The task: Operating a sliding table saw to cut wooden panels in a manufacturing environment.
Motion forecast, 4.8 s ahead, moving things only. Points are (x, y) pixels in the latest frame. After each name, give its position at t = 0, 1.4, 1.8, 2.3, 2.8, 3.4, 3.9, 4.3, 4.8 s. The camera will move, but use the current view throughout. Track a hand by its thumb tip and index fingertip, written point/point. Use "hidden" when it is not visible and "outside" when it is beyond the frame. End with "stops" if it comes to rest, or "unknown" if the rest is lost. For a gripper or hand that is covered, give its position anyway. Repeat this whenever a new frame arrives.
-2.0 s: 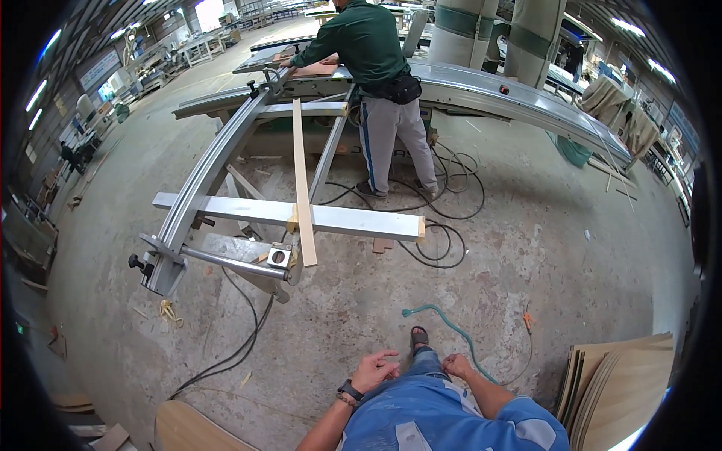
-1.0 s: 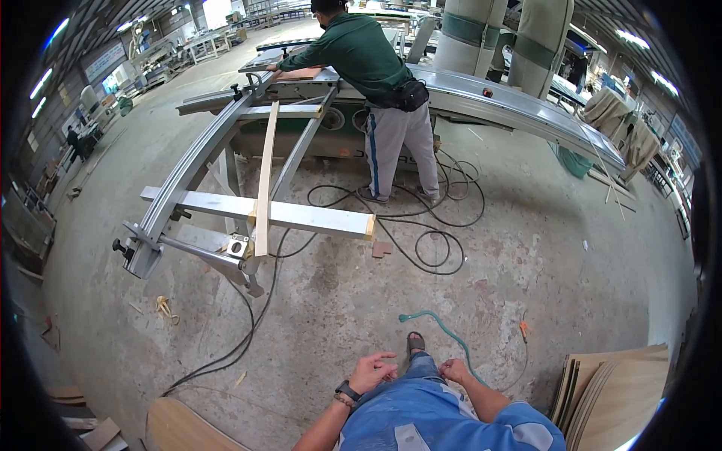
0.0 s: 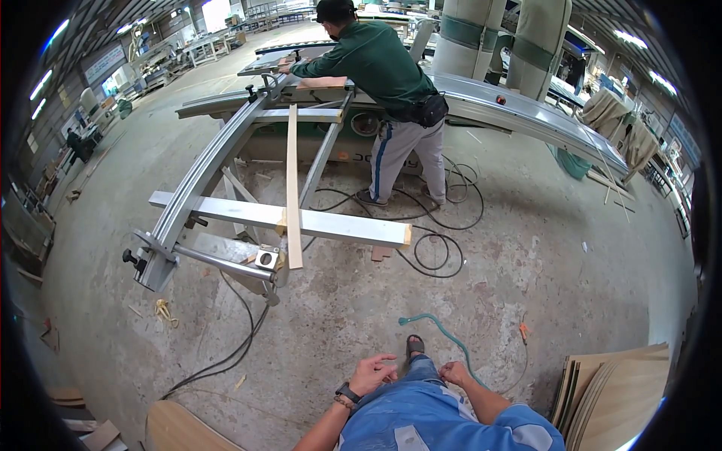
left hand: (393, 367)/(396, 358) (259, 337)/(267, 330) (253, 335)/(261, 329) (254, 336)/(261, 329) (259, 337)/(267, 330) (282, 345)/(289, 337) (314, 353)/(320, 345) (337, 359)/(342, 351) (357, 363)/(360, 354)
right hand: (440, 371)/(440, 373) (340, 361)/(344, 362) (337, 361)/(340, 362) (337, 361)/(340, 362) (342, 361)/(344, 362) (361, 364)/(363, 365) (386, 369)/(387, 369) (401, 369)/(402, 371) (415, 370)/(416, 372)

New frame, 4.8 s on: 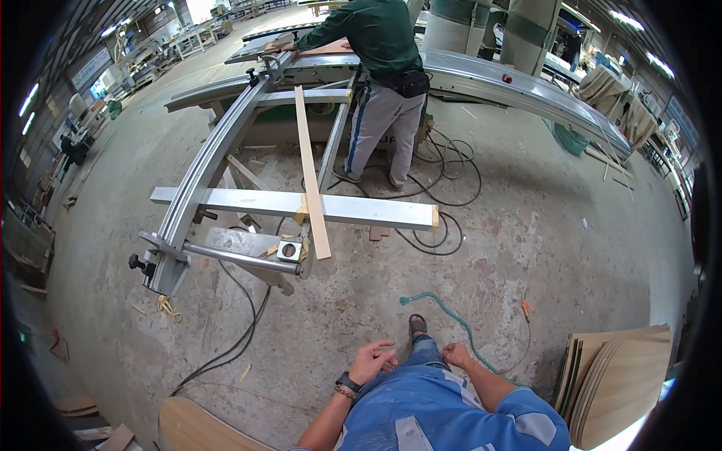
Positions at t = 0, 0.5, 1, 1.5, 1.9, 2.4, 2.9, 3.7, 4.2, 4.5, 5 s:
left hand: (393, 352)/(394, 343) (416, 352)/(416, 343) (438, 352)/(438, 344) (458, 348)/(459, 341) (479, 343)/(476, 335) (493, 336)/(488, 329) (498, 335)/(492, 326) (493, 331)/(489, 323) (489, 244)/(482, 232) (499, 211)/(488, 198) (538, 229)/(534, 208)
right hand: (441, 353)/(441, 355) (456, 352)/(455, 353) (471, 351)/(469, 353) (484, 349)/(483, 351) (494, 345)/(494, 348) (497, 337)/(495, 339) (497, 336)/(495, 336) (497, 333)/(495, 334) (512, 301)/(509, 302) (532, 313)/(529, 313) (539, 317)/(536, 320)

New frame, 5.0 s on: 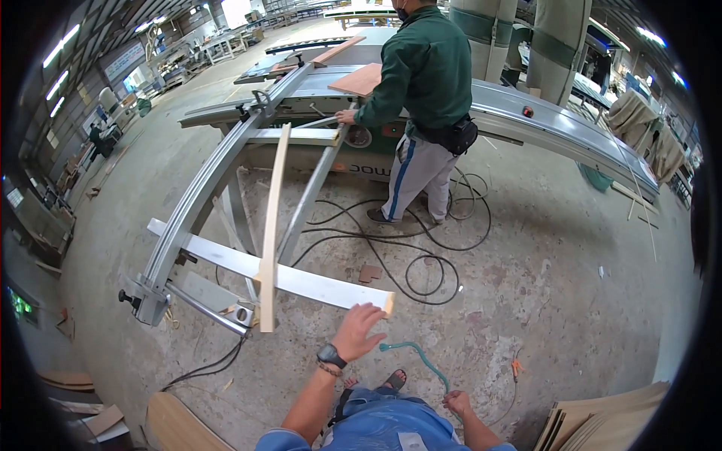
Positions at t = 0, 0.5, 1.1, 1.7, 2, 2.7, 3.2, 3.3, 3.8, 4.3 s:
left hand: (384, 337)/(384, 315) (311, 406)/(314, 388) (233, 398)/(234, 387) (238, 392)/(240, 381) (239, 391)/(240, 380) (253, 398)/(257, 387) (269, 408)/(274, 398) (273, 411)/(279, 401) (297, 426)/(306, 418) (306, 419)/(315, 410)
right hand: (445, 396)/(443, 396) (405, 399)/(406, 400) (337, 410)/(340, 411) (335, 403)/(339, 403) unknown

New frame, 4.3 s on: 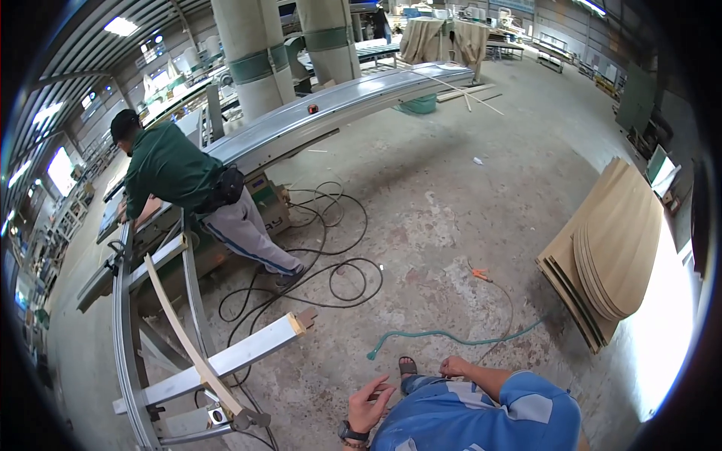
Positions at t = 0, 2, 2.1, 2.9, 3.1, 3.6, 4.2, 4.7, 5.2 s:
reddish-brown plywood panel: (149, 209) (149, 209) (149, 209) (149, 209) (149, 209) (198, 221) (202, 233) (197, 206) (214, 190)
left hand: (390, 392)/(386, 377) (320, 332)/(313, 323) (301, 320)/(293, 311) (203, 259)/(193, 280) (181, 236)/(157, 251) (174, 217)/(172, 226) (175, 252)/(179, 255) (203, 249)/(190, 241) (232, 227)/(222, 218)
right hand: (440, 371)/(440, 375) (448, 352)/(448, 353) (449, 347)/(449, 347) (442, 326)/(443, 328) (441, 324)/(441, 326) (416, 302)/(415, 303) (414, 302)/(414, 304) (416, 300)/(414, 302) (404, 298)/(404, 300)

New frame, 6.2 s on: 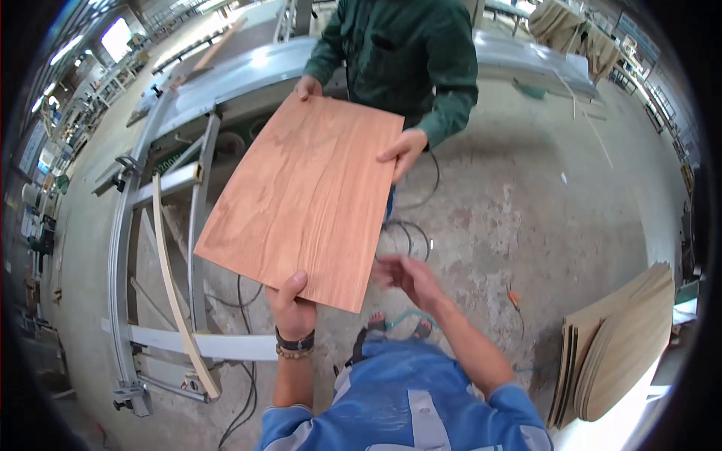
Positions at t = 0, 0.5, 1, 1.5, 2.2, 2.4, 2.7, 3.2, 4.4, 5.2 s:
reddish-brown plywood panel: (306, 200) (363, 260) (529, 273) (581, 275) (637, 262) (639, 248) (643, 231) (655, 204) (663, 178) (665, 162)
left hand: (300, 275)/(280, 245) (317, 336)/(313, 305) (476, 299)/(474, 275) (580, 234)/(574, 248) (654, 189)/(654, 192) (652, 163)/(650, 167) (671, 137)/(673, 145) (677, 134)/(677, 136) (637, 148)/(637, 148) (646, 140)/(644, 139)
right hand: (404, 255)/(381, 258) (396, 279)/(387, 269) (540, 277)/(541, 274) (556, 281)/(542, 288) (625, 262)/(621, 258) (629, 250)/(625, 249) (634, 237)/(630, 236) (652, 209)/(649, 207) (661, 181)/(659, 180) (664, 166)/(662, 165)

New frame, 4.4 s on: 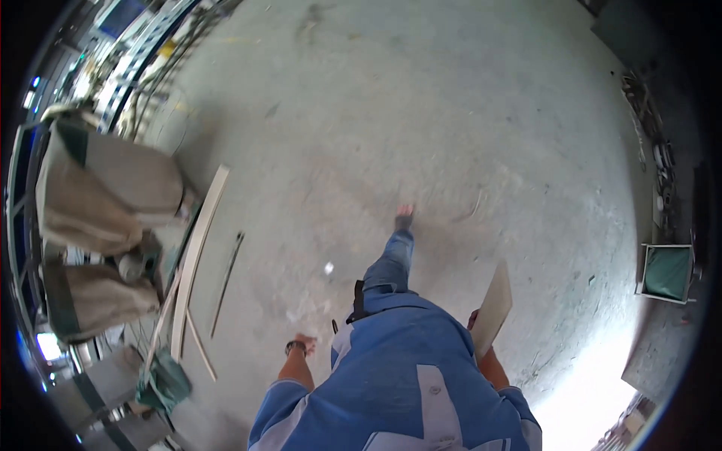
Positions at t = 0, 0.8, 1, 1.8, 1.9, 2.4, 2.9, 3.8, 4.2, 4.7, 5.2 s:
reddish-brown plywood panel: (492, 310) (516, 85) (507, 51) outside outside outside outside outside outside outside outside
left hand: (317, 339)/(316, 343) (386, 86)/(380, 91) (390, 62)/(384, 65) outside outside outside outside outside outside outside outside
right hand: (487, 313)/(473, 319) (515, 81)/(508, 88) (513, 51)/(505, 53) outside outside outside outside outside outside outside outside

